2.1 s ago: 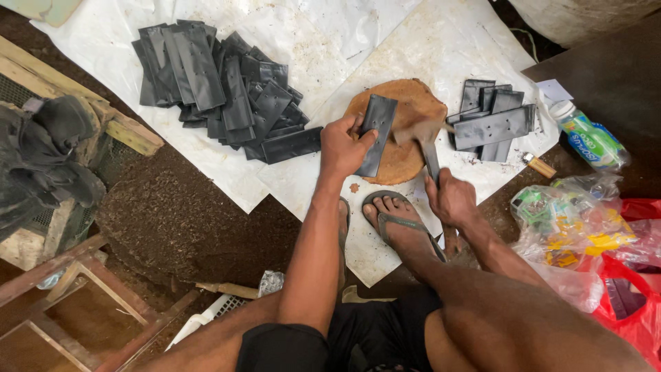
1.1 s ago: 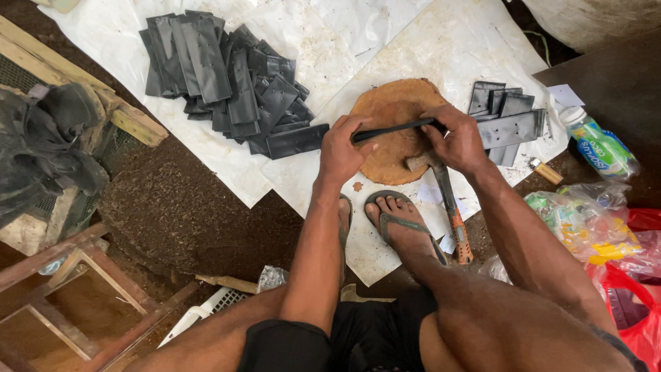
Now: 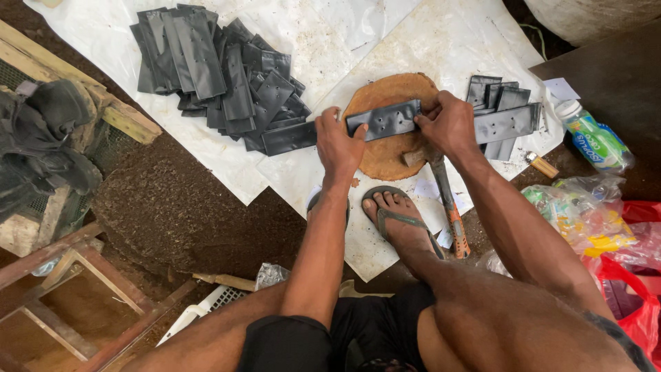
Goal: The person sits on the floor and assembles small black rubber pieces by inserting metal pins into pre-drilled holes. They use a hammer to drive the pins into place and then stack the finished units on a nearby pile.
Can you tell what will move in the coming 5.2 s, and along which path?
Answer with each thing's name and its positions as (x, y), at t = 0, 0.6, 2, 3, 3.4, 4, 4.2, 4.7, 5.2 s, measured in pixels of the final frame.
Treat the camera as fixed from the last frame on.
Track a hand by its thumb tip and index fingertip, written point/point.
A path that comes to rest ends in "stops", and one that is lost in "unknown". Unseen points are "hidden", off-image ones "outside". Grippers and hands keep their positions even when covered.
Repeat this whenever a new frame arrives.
claw hammer with orange handle: (443, 186) (443, 186) (442, 186) (441, 183) (477, 154) (454, 142) (497, 157) (482, 147) (458, 160)
flat black perforated strip: (383, 120) (383, 122) (383, 123) (384, 121) (382, 121) (381, 122) (382, 122) (383, 117) (383, 106)
thin metal pin: hidden (401, 104) (411, 113) (413, 113) (414, 113) (415, 115) (416, 116) (386, 99) (358, 85)
left hand: (365, 126)/(337, 111) (403, 108)/(403, 101) (407, 117)/(412, 108) (404, 116)/(410, 109) (401, 122)/(413, 109) (402, 126)/(413, 108) (405, 123)/(415, 111) (387, 96)/(396, 97) (368, 87)/(378, 79)
right hand: (418, 119)/(429, 111) (416, 118)/(430, 112) (439, 183)/(451, 182) (433, 191)/(434, 193) (466, 168)/(472, 172) (459, 159)/(472, 156) (487, 171)/(488, 162) (468, 161)/(473, 169) (449, 165)/(449, 178)

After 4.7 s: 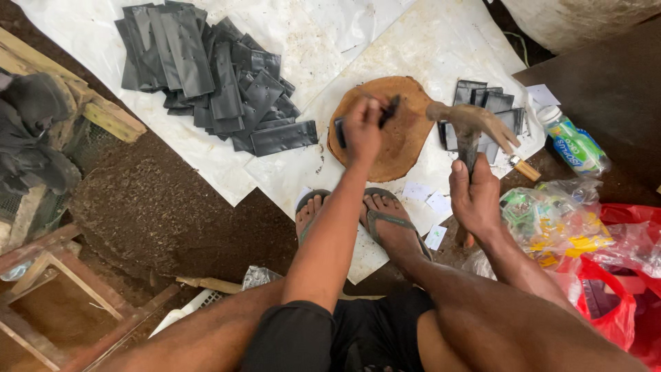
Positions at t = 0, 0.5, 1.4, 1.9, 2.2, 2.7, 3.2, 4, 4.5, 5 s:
claw hammer with orange handle: (468, 150) (445, 162) (412, 175) stops
flat black perforated strip: (372, 119) (373, 108) (396, 163) (396, 157) (362, 111) (145, 41) (181, 58) stops
flat black perforated strip: (503, 122) (503, 122) (503, 122) (503, 122) (503, 122) (477, 126) (474, 132) (476, 142) (390, 103) (367, 108)
thin metal pin: (375, 102) (348, 87) (358, 100) (365, 109) hidden hidden hidden (422, 125) hidden hidden
left hand: (376, 99)/(385, 100) (357, 89)/(367, 82) (397, 113)/(406, 124) (369, 117)/(375, 118) (349, 102)/(331, 99) (155, 26)/(160, 52) (431, 125)/(417, 133) (432, 145)/(422, 143) (370, 134)/(352, 95) (349, 121)/(340, 112)
right hand: (455, 163)/(460, 171) (437, 167)/(436, 181) (396, 150)/(407, 142) (410, 136)/(417, 133) (401, 112)/(405, 104) (454, 131)/(454, 132) (497, 145)/(502, 114) (501, 155)/(505, 141) (409, 110)/(411, 104) (402, 110)/(403, 94)

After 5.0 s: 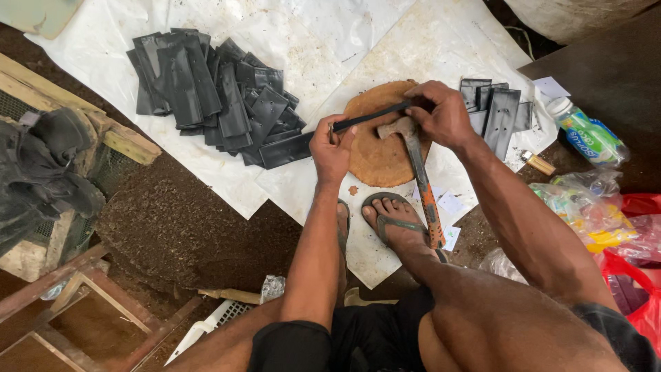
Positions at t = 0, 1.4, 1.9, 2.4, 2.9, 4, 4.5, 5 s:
claw hammer with orange handle: (419, 170) (446, 198) stops
flat black perforated strip: (372, 115) (370, 134) (370, 135) (369, 136) (374, 133) (369, 134) stops
left hand: (355, 128)/(346, 120) (355, 144)/(350, 139) (353, 144)/(349, 140) (354, 144)/(348, 141) (353, 119)/(351, 104) (385, 124)/(385, 116) (386, 125)/(387, 120) (388, 127)/(390, 120)
right hand: (408, 112)/(408, 96) (440, 199)/(456, 193) (416, 137)/(423, 132) (397, 126)/(414, 126) (395, 126)/(412, 125) (396, 125)/(412, 126) (397, 124)/(412, 124) (451, 132)/(460, 140)

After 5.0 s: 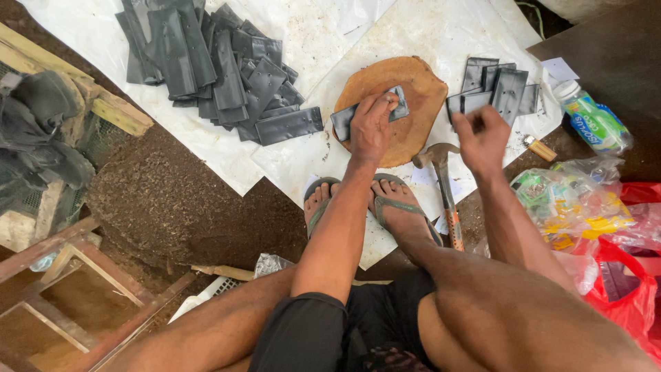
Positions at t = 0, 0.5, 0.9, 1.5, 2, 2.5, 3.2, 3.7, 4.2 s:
claw hammer with orange handle: (445, 186) (455, 183) (484, 129) (493, 144) (425, 121) (437, 131) (444, 197) stops
flat black perforated strip: (369, 113) (369, 112) (368, 112) (369, 111) (363, 112) (365, 108) (393, 144) (403, 135) (227, 65)
thin metal pin: (392, 99) (395, 99) (400, 101) (400, 101) (369, 88) (338, 75) hidden hidden hidden
left hand: (390, 104)/(392, 96) (392, 106)/(395, 97) (393, 109)/(398, 96) (392, 109)/(397, 98) (399, 105)/(394, 96) (344, 81)/(355, 73) (394, 95)/(401, 104) (397, 129)/(389, 115) (234, 66)/(213, 80)
right hand: (454, 111)/(463, 120) (440, 186)/(443, 183) (479, 142)/(478, 132) (479, 151)/(476, 144) (433, 139)/(442, 123) (428, 131)/(442, 144) (403, 139)/(408, 133) (422, 115)/(424, 111) (487, 117)/(531, 111)

